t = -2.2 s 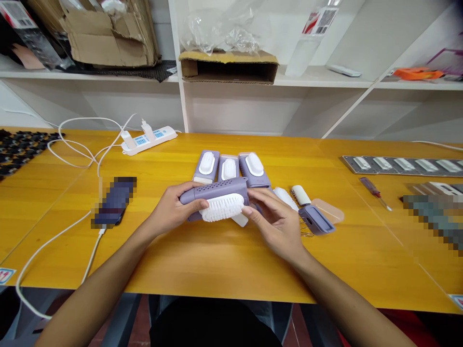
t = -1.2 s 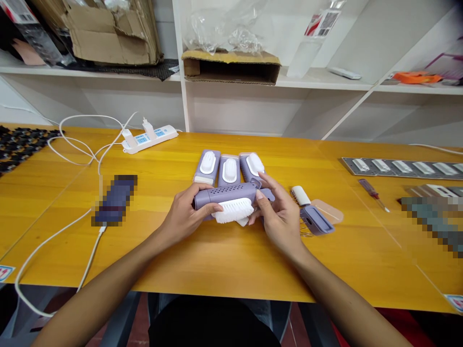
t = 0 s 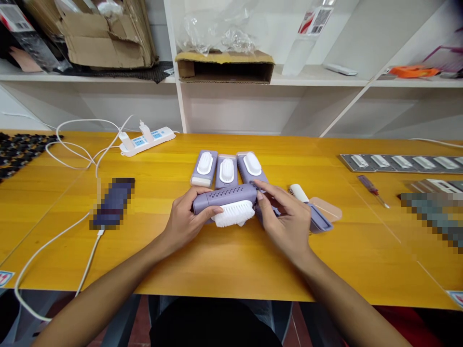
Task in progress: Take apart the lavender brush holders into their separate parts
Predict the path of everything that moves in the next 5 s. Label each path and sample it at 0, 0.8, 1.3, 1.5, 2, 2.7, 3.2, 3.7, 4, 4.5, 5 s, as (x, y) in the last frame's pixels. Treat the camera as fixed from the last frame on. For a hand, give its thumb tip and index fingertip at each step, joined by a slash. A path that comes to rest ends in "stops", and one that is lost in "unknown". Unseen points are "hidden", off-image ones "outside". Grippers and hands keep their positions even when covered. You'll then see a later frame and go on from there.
lavender holder body with white brush: (229, 202) (226, 199) (223, 197) (223, 196) (223, 197) (229, 200) (239, 194) stops
lavender end cap: (200, 204) (196, 204) (194, 202) (194, 202) (193, 202) (201, 204) (209, 197) stops
left hand: (221, 204)/(212, 195) (220, 205)/(208, 191) (216, 202)/(205, 189) (216, 202)/(205, 189) (216, 202)/(206, 189) (221, 211)/(210, 188) (206, 204)/(210, 180) (211, 206)/(208, 185) (210, 207)/(207, 186) (208, 209)/(206, 188) (208, 212)/(201, 194)
right hand: (261, 195)/(251, 182) (254, 196)/(251, 193) (249, 199)/(245, 185) (250, 198)/(244, 188) (249, 202)/(248, 192) (249, 193)/(248, 198) (257, 188)/(258, 195) stops

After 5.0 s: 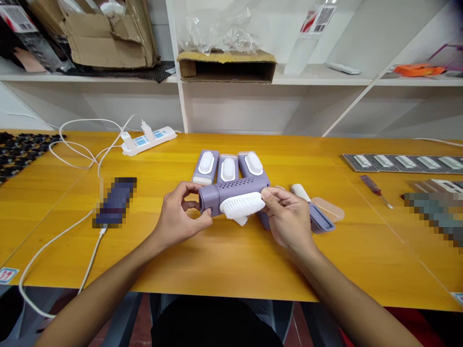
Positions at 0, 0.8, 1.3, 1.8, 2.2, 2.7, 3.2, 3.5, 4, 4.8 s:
lavender holder body with white brush: (242, 196) (245, 190) (249, 189) (254, 186) (265, 183) (271, 183) (264, 186) (248, 187) (209, 210) (198, 201)
lavender end cap: (208, 200) (204, 194) (197, 193) (185, 188) (172, 181) (184, 196) (192, 202) (192, 213) (178, 246) (186, 235)
metal coil spring: hidden (216, 190) (213, 189) (209, 184) (205, 182) (202, 209) (214, 220) (216, 229) (192, 276) (213, 256)
flat lavender pusher plate: hidden hidden (225, 186) (229, 179) (234, 183) (216, 226) (230, 230) (234, 238) (204, 313) (233, 279)
left hand: (209, 211)/(202, 193) (208, 201)/(198, 185) (202, 199)/(192, 181) (189, 192)/(194, 169) (173, 185)/(178, 160) (185, 199)/(196, 185) (201, 201)/(194, 207) (202, 210)/(193, 219) (189, 244)/(184, 245) (195, 225)/(194, 228)
right hand: (260, 190)/(259, 194) (267, 184)/(264, 187) (270, 182)/(270, 193) (268, 186)/(279, 195) (275, 186)/(287, 189) (283, 183)/(294, 188) (277, 185)/(290, 192) (273, 184)/(271, 192) (228, 207)/(227, 212) (227, 223)/(220, 206)

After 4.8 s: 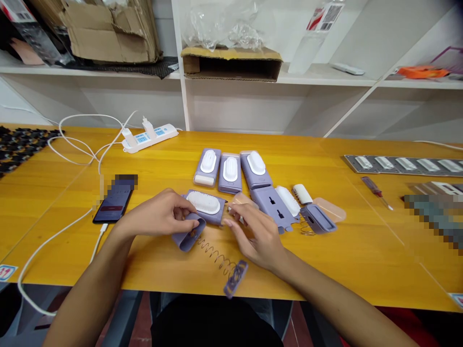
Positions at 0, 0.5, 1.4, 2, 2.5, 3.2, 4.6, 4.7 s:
lavender end cap: (189, 233) (202, 213) (205, 230) (198, 250) (194, 258) (203, 251) (173, 225) (173, 225)
metal coil spring: (216, 255) (238, 218) (226, 218) (223, 219) (221, 222) (220, 215) (215, 226) (215, 227)
flat lavender pusher plate: (236, 279) (268, 227) (245, 213) (250, 209) (246, 212) (238, 219) (237, 223) (236, 223)
left hand: (198, 224)/(197, 226) (208, 201)/(207, 198) (237, 244)/(227, 212) (235, 228)/(229, 204) (230, 227)/(237, 215) (239, 226)/(223, 222) (235, 237)/(231, 222) (236, 237)/(231, 222)
right hand: (230, 223)/(224, 206) (235, 232)/(234, 189) (254, 224)/(231, 199) (260, 211)/(236, 199) (247, 225)/(234, 201) (231, 239)/(233, 204) (235, 235)/(230, 213) (235, 236)/(231, 213)

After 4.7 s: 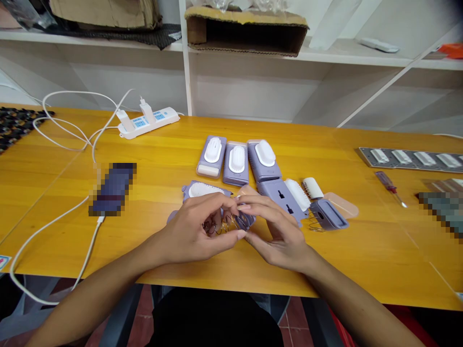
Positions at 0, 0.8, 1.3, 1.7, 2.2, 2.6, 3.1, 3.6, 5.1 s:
lavender end cap: (174, 220) hidden hidden hidden (201, 255) (200, 266) (193, 249) (199, 240) hidden
metal coil spring: (221, 223) (223, 225) (222, 225) (222, 222) (218, 222) (213, 230) (215, 215) (223, 217) (217, 237)
flat lavender pusher plate: (245, 219) (244, 228) (243, 229) (244, 226) (243, 221) (243, 218) (258, 207) (268, 197) (246, 229)
left hand: (244, 234)/(239, 218) (247, 233)/(232, 223) (245, 234)/(236, 224) (245, 222)/(236, 224) (247, 211)/(234, 216) (249, 209)/(232, 215) (233, 194)/(221, 201) (235, 207)/(239, 203) (210, 236)/(205, 228)
right hand: (241, 232)/(240, 209) (238, 244)/(236, 206) (235, 257)/(235, 207) (236, 250)/(238, 205) (238, 234)/(241, 204) (241, 224)/(243, 214) (242, 214)/(270, 196) (248, 213)/(274, 184) (250, 243)/(237, 221)

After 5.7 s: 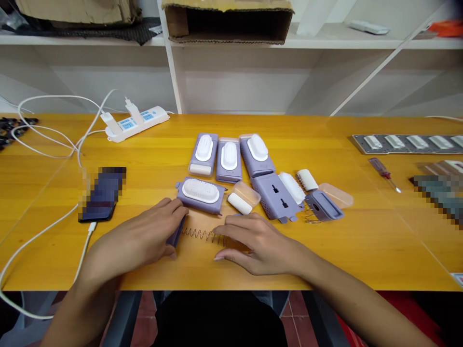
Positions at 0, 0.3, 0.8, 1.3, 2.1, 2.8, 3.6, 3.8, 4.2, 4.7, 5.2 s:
lavender end cap: (176, 232) (200, 240) (221, 213) (241, 194) (240, 207) (232, 201) (246, 228) (245, 226) (246, 225) (252, 210) (266, 235)
metal coil spring: (202, 234) (225, 237) (241, 217) (263, 194) (260, 208) (279, 191) (304, 177) (302, 180) (301, 181) (306, 182) (306, 182)
flat lavender pusher plate: (244, 230) (245, 233) (248, 238) stops
left hand: (172, 244)/(189, 223) (207, 260)/(216, 225) (233, 244)/(237, 192) (242, 222)/(258, 165) (245, 220)/(255, 184) (245, 225)/(247, 176) (255, 246)/(258, 213) (252, 243)/(259, 210) (254, 249)/(256, 209) (257, 240)/(256, 185) (229, 196)/(221, 180)
right hand: (217, 258)/(213, 237) (215, 248)/(210, 232) (233, 217)/(227, 213) (239, 190)/(239, 196) (242, 204)/(253, 218) (255, 186)/(252, 185) (291, 163)/(294, 165) (293, 169)/(295, 172) (295, 163)/(298, 170) (245, 206)/(230, 189) (267, 233)/(257, 229)

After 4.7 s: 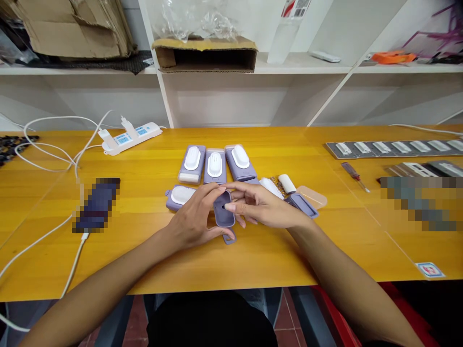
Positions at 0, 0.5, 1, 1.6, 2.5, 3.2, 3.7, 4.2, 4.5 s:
lavender holder body with white brush: (185, 198) (193, 202) (193, 202) (197, 193) (211, 194) (219, 185) (218, 191) (224, 199) (226, 203)
lavender end cap: (224, 209) (244, 234) (248, 235) stops
left hand: (237, 240)/(230, 189) (213, 201)/(207, 187) (204, 221)/(202, 190) (207, 217)/(203, 185) (215, 208)/(215, 178) (219, 197)/(201, 164) (226, 209)/(213, 172) (227, 213)/(229, 185) (224, 214)/(235, 194)
right hand: (224, 208)/(213, 194) (249, 234)/(240, 231) (250, 224)/(243, 223) (231, 205)/(237, 208) (210, 221)/(223, 168) (227, 186)/(218, 175) (229, 196)/(219, 176) (237, 186)/(222, 176) (242, 188)/(220, 181)

